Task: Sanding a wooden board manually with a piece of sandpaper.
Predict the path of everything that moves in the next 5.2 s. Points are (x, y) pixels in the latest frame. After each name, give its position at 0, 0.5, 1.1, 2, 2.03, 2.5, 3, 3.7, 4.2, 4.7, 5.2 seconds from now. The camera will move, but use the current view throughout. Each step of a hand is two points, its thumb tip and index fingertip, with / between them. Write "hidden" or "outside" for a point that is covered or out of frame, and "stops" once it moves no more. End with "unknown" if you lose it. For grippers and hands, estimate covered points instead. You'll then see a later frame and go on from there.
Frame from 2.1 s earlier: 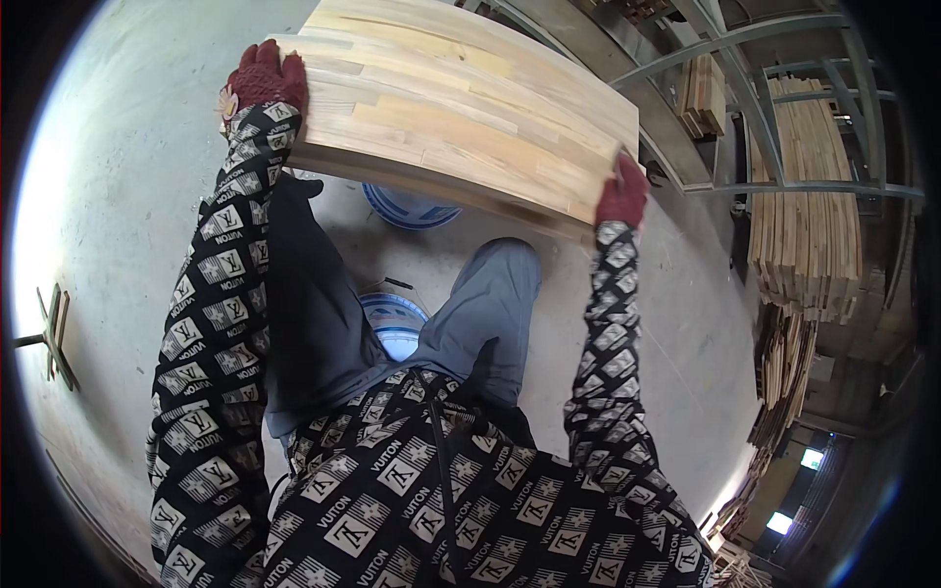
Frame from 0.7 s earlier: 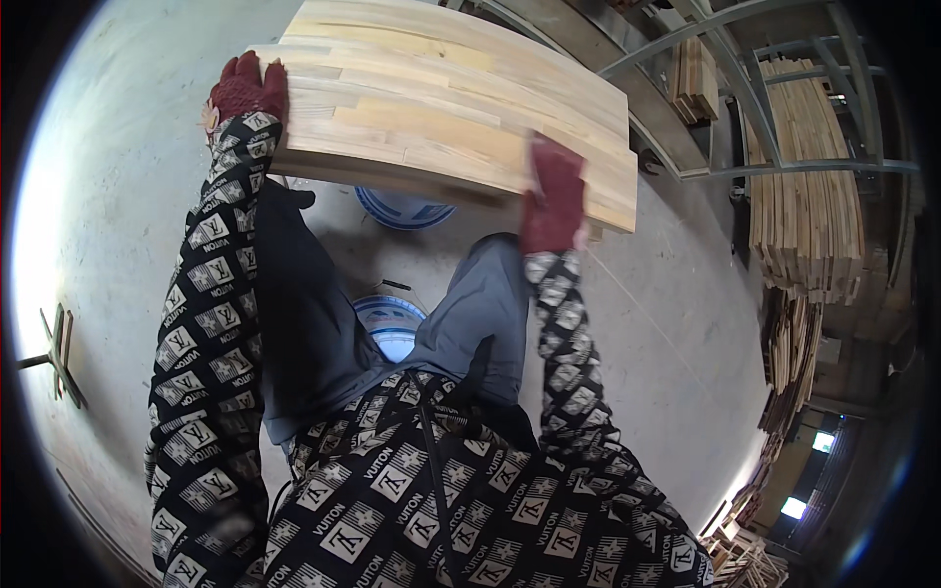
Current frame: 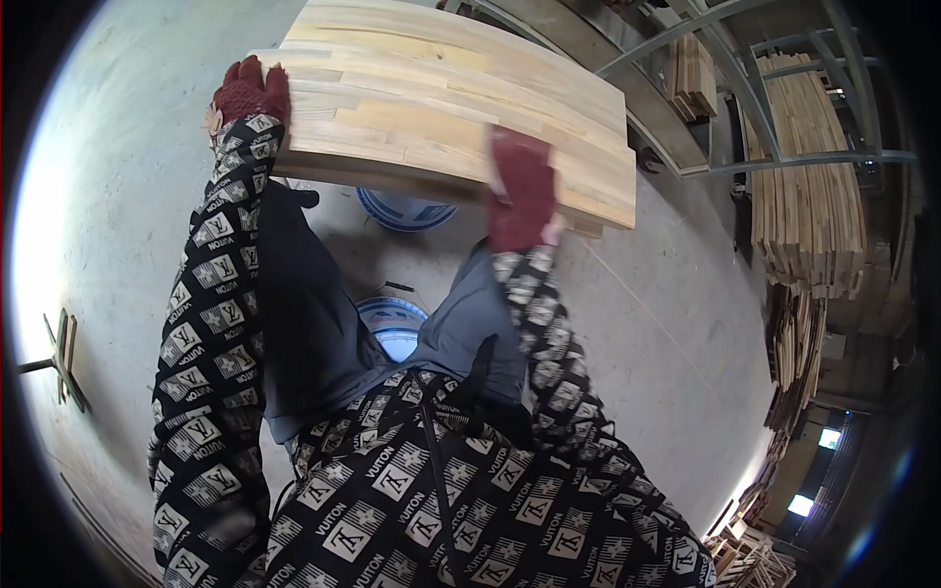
reddish-brown sandpaper: (520, 156) (443, 139) (564, 154) (400, 124) (393, 124) (632, 178) (522, 124) (475, 116) (588, 140) (568, 136) (566, 137)
left hand: (276, 68)/(249, 60) (274, 68)/(247, 60) (271, 70)/(245, 61) (276, 77)/(254, 66) (276, 77)/(254, 66) (282, 72)/(257, 65) (287, 72)/(268, 63) (294, 75)/(271, 61) (305, 119)/(299, 81) (63, 215)/(73, 209) (185, 78)/(172, 63)
right hand: (490, 187)/(506, 149) (410, 179)/(436, 128) (519, 174)/(549, 146) (392, 171)/(399, 125) (384, 173)/(388, 128) (610, 179)/(620, 159) (498, 150)/(506, 116) (460, 149)/(463, 115) (559, 149)/(575, 130) (530, 156)/(555, 131) (530, 157)/(554, 129)

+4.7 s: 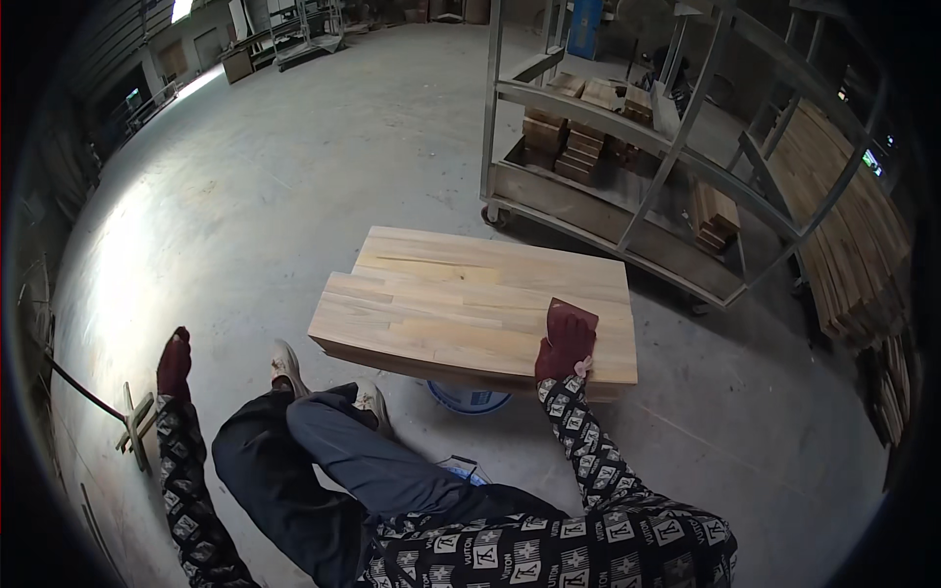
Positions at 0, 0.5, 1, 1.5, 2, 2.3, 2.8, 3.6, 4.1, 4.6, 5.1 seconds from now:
reddish-brown sandpaper: (572, 319) (571, 320) (431, 302) (596, 301) (433, 314) (616, 333) (462, 335) (482, 300) (479, 312) (611, 322) (438, 321)
left hand: (180, 331)/(188, 331) (282, 280)/(272, 264) (369, 285)/(356, 260) (359, 307)/(347, 283) (357, 298)/(342, 277) (358, 297)/(345, 279) (355, 295)/(342, 278) (352, 299)/(340, 278) stops
right hand: (544, 343)/(559, 318) (545, 345)/(558, 316) (419, 339)/(416, 305) (574, 318)/(578, 294) (434, 353)/(428, 320) (602, 341)/(602, 314) (458, 368)/(451, 336) (480, 328)/(472, 303) (474, 341)/(474, 313) (598, 337)/(598, 313) (445, 352)/(434, 323)

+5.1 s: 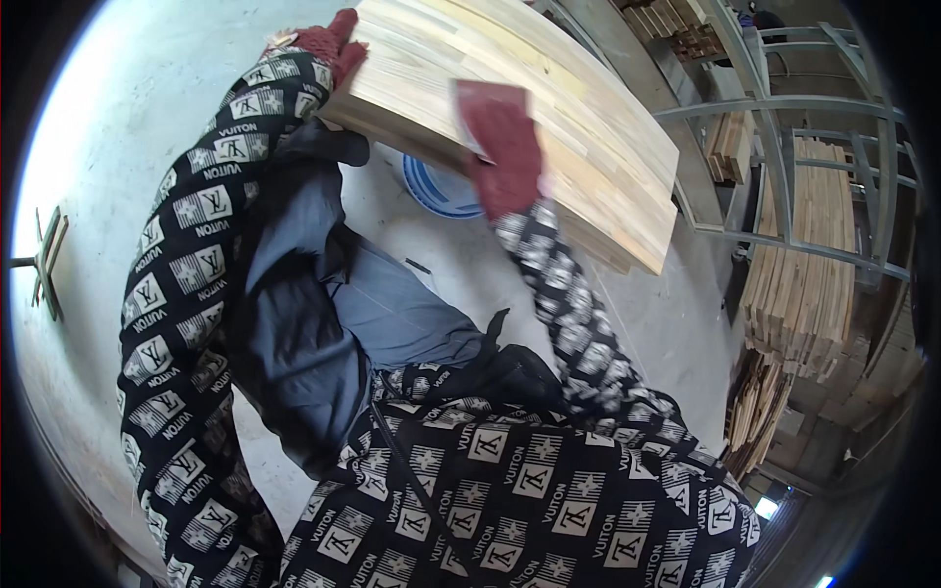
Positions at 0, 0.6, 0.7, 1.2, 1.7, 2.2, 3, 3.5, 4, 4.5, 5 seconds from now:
reddish-brown sandpaper: (491, 113) (453, 52) (387, 61) (387, 62) (632, 184) (481, 87) (470, 85) (606, 161) (669, 216) (603, 177) (485, 101)
left hand: (357, 46)/(345, 13) (360, 42)/(343, 16) (356, 43)/(337, 20) (354, 41)/(334, 26) (363, 46)/(346, 23) (350, 54)/(337, 33) (354, 53)/(341, 19) (339, 52)/(334, 17) (345, 53)/(347, 15) (353, 67)/(355, 25) (353, 62)/(345, 21)
right hand: (483, 154)/(488, 114) (419, 92)/(434, 53) (373, 98)/(373, 54) (369, 107)/(366, 63) (608, 189)/(622, 164) (467, 127)/(471, 89) (460, 123)/(471, 88) (583, 182)/(602, 161) (645, 207)/(661, 193) (576, 199)/(594, 167) (456, 139)/(480, 100)

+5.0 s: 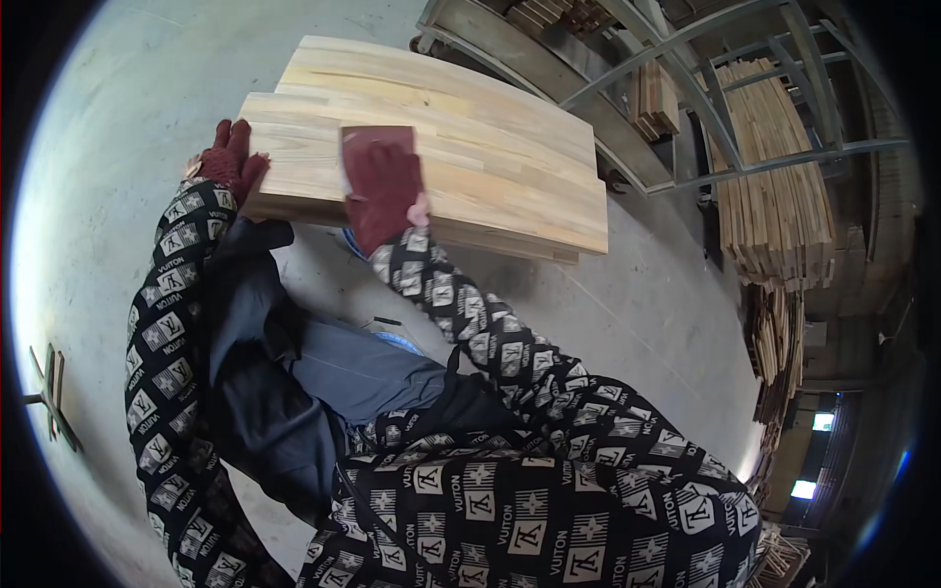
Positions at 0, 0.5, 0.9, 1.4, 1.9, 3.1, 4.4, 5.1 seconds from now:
reddish-brown sandpaper: (379, 154) (601, 190) (336, 130) (582, 192) (345, 150) (527, 171) (425, 112) (472, 144)
left hand: (258, 159)/(242, 123) (258, 157)/(243, 124) (256, 152)/(234, 119) (258, 153)/(239, 121) (252, 155)/(232, 122) (253, 151)/(235, 126) (254, 171)/(240, 157) (222, 140)/(196, 130)
right hand: (366, 199)/(375, 155) (582, 199)/(590, 178) (316, 177)/(322, 131) (553, 206)/(565, 182) (347, 194)/(344, 154) (510, 196)/(518, 167) (396, 143)/(397, 115) (463, 178)/(456, 145)

